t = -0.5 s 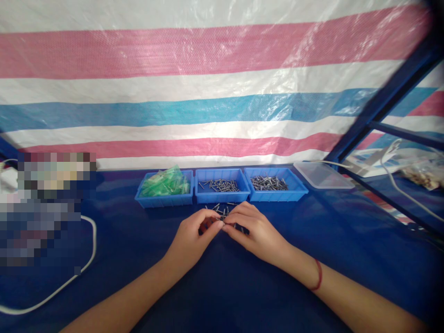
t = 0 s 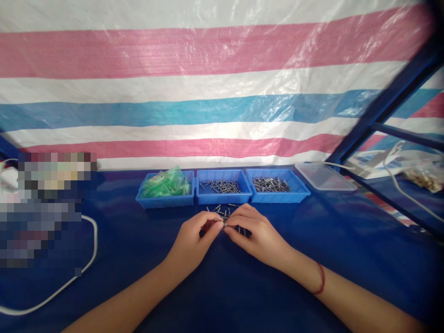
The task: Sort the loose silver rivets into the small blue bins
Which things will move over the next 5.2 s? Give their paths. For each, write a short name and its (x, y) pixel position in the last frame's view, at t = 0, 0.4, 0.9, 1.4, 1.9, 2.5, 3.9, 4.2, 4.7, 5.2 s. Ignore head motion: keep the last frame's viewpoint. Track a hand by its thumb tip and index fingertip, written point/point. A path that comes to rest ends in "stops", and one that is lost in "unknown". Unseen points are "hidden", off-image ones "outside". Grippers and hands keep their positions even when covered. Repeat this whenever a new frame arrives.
silver rivet: (224, 223) (224, 221) (226, 217) (264, 180) hidden hidden hidden hidden hidden hidden
silver rivet: hidden hidden hidden hidden hidden (217, 217) (222, 222) (253, 182) hidden hidden
silver rivet: hidden hidden hidden hidden hidden (227, 239) (227, 239) (227, 239) (226, 238) (226, 226)
left hand: (220, 225)/(222, 225) (220, 225)/(223, 223) (222, 226)/(225, 218) (247, 272)/(262, 260) (224, 237)/(229, 228) (211, 221)/(212, 222) (221, 226)/(222, 228) (220, 230)/(224, 220) (220, 234)/(220, 236) (220, 226)/(220, 221)
right hand: (227, 229)/(226, 233) (230, 224)/(230, 228) (235, 219)/(235, 225) (265, 182)/(263, 180) (245, 216)/(240, 214) (237, 221)/(230, 215) (233, 225)/(232, 230) (262, 189)/(258, 191) (245, 206)/(242, 209) (229, 232)/(229, 239)

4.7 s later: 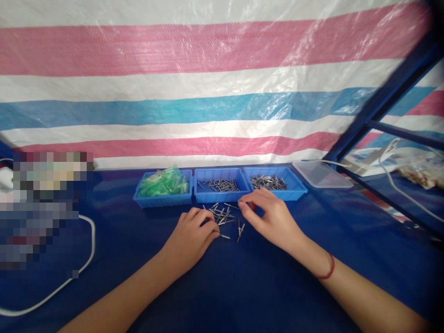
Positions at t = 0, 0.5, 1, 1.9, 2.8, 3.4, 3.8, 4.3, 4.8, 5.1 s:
silver rivet: (224, 237) (223, 225) (223, 224) (265, 176) hidden hidden hidden hidden hidden hidden
silver rivet: hidden hidden hidden hidden (216, 213) (227, 218) (227, 219) (230, 205) (265, 179) hidden
left hand: (217, 232)/(217, 235) (218, 224)/(218, 219) (218, 224)/(219, 225) (217, 226)/(221, 219) (208, 213)/(209, 216) (220, 225)/(221, 225) (221, 225)/(225, 227) (221, 227)/(222, 221) (213, 225)/(214, 223) (211, 218)/(212, 221)
right hand: (242, 204)/(239, 207) (226, 230)/(227, 237) (228, 227)/(224, 231) (268, 178)/(266, 175) (234, 217)/(230, 216) (231, 219)/(231, 223) (232, 221)/(229, 223) (238, 211)/(236, 217) (265, 181)/(264, 180) (242, 210)/(238, 216)

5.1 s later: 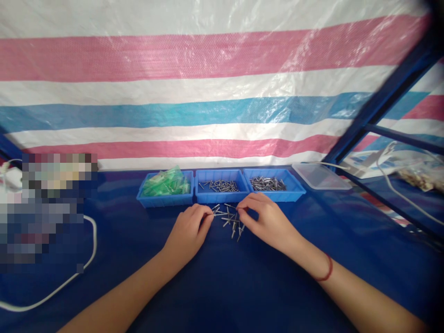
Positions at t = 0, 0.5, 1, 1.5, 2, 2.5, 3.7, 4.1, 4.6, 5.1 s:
silver rivet: (218, 215) (224, 219) (225, 219) (252, 182) hidden hidden hidden hidden hidden hidden
silver rivet: hidden hidden hidden hidden hidden (207, 213) (224, 221) (228, 219) (225, 219) (247, 185)
left hand: (212, 218)/(213, 221) (220, 223)/(220, 226) (220, 223)/(222, 225) (211, 217)/(212, 212) (214, 221)/(215, 211) (203, 215)/(211, 215) (221, 223)/(221, 223) (226, 228)/(229, 227) (222, 224)/(223, 224) (226, 233)/(229, 213)
right hand: (242, 210)/(238, 215) (228, 218)/(228, 222) (228, 220)/(228, 223) (257, 188)/(255, 190) (243, 236)/(235, 225) (236, 232)/(230, 224) (230, 222)/(228, 225) (231, 221)/(228, 222) (231, 221)/(229, 221) (255, 191)/(252, 190)

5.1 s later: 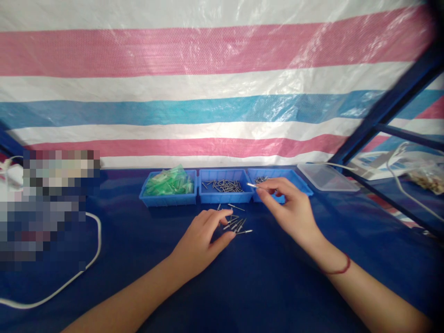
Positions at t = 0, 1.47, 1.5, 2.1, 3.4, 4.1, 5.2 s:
silver rivet: hidden (229, 217) (229, 217) (231, 220) (278, 170) hidden hidden
silver rivet: hidden hidden hidden hidden hidden (225, 229) (232, 220)
left hand: (231, 235)/(233, 214) (224, 223)/(230, 221) (223, 222)/(229, 221) (230, 228)/(236, 229) (233, 245)/(239, 233) (221, 222)/(228, 221) (229, 229)/(233, 230)
right hand: (261, 192)/(258, 191) (236, 218)/(232, 217) (236, 218)/(231, 216) (234, 221)/(233, 225) (283, 176)/(282, 177) (245, 211)/(242, 210) (236, 222)/(236, 224)

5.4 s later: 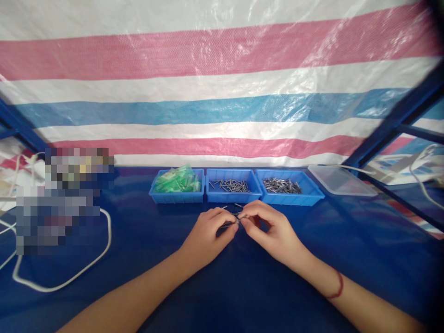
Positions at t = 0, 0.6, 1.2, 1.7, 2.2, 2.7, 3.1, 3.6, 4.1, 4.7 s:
silver rivet: (241, 217) (282, 176) hidden hidden hidden hidden hidden hidden hidden hidden
silver rivet: hidden hidden hidden (231, 220) (238, 221) (238, 222) (243, 207) hidden hidden hidden
left hand: (235, 226)/(238, 227) (237, 234)/(242, 225) (230, 226)/(230, 229) (225, 216)/(229, 220) (239, 232)/(244, 230) (240, 232)/(242, 230) (233, 224)/(233, 218) (228, 227)/(230, 229) (228, 219)/(230, 224) (231, 222)/(236, 227)
right hand: (245, 221)/(241, 222) (288, 180)/(288, 182) (253, 211)/(248, 209) (240, 227)/(235, 229) (241, 224)/(240, 228) (242, 224)/(242, 227) (250, 213)/(246, 216) (292, 181)/(292, 180) (242, 229)/(233, 222) (235, 233)/(231, 236)

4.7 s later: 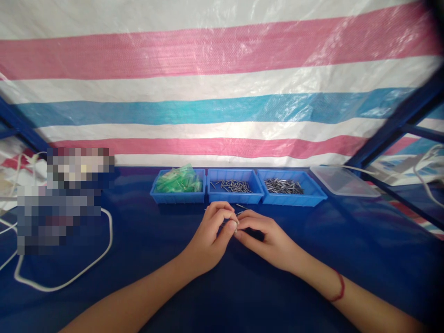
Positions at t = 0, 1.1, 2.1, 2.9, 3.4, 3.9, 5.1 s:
silver rivet: (237, 224) (264, 190) hidden hidden hidden hidden hidden
left hand: (233, 223)/(238, 228) (233, 225)/(239, 216) (215, 218)/(216, 218) (225, 221)/(226, 223) (232, 235)/(230, 227) (226, 229)/(228, 229) (234, 222)/(233, 222)
right hand: (237, 235)/(233, 237) (272, 191)/(270, 193) (254, 212)/(250, 204) (242, 230)/(235, 225) (241, 232)/(234, 228) (241, 232)/(234, 228) (239, 227)/(236, 230)

